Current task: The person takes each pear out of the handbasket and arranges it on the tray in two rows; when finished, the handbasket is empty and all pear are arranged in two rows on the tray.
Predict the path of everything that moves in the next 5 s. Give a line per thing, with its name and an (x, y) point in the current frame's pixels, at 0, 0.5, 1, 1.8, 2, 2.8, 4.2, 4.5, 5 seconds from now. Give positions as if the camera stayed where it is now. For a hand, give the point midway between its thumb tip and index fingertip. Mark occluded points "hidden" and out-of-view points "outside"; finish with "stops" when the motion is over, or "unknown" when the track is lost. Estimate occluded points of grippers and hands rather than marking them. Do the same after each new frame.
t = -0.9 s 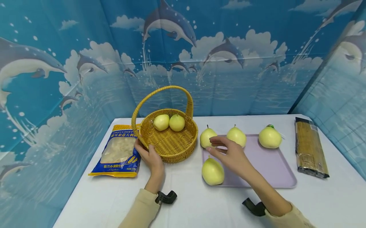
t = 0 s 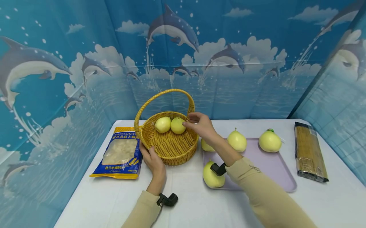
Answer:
yellow-green pear: (178, 126) (178, 125) (176, 127) (172, 133) (172, 133) (186, 130) (236, 158) (243, 166) (245, 173)
right hand: (191, 119) (183, 121) (182, 123) (177, 131) (177, 132) (189, 129) (241, 154) (248, 162) (249, 167)

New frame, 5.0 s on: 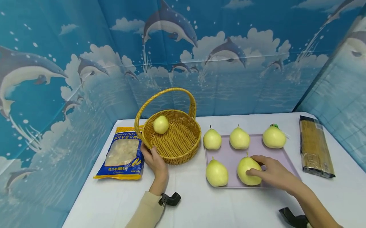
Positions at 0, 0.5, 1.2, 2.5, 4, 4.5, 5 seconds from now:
yellow-green pear: (161, 125) (161, 125) (161, 125) (161, 125) (161, 125) (156, 132) (154, 134)
right hand: (253, 164) (253, 165) (254, 166) (207, 136) (169, 119) (163, 127) (160, 134)

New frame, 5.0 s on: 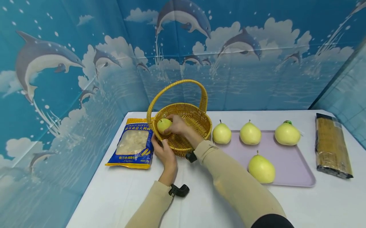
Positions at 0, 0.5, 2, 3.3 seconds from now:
yellow-green pear: (164, 126) (167, 127) (233, 138) (299, 169)
right hand: (170, 126) (172, 126) (238, 135) (304, 161)

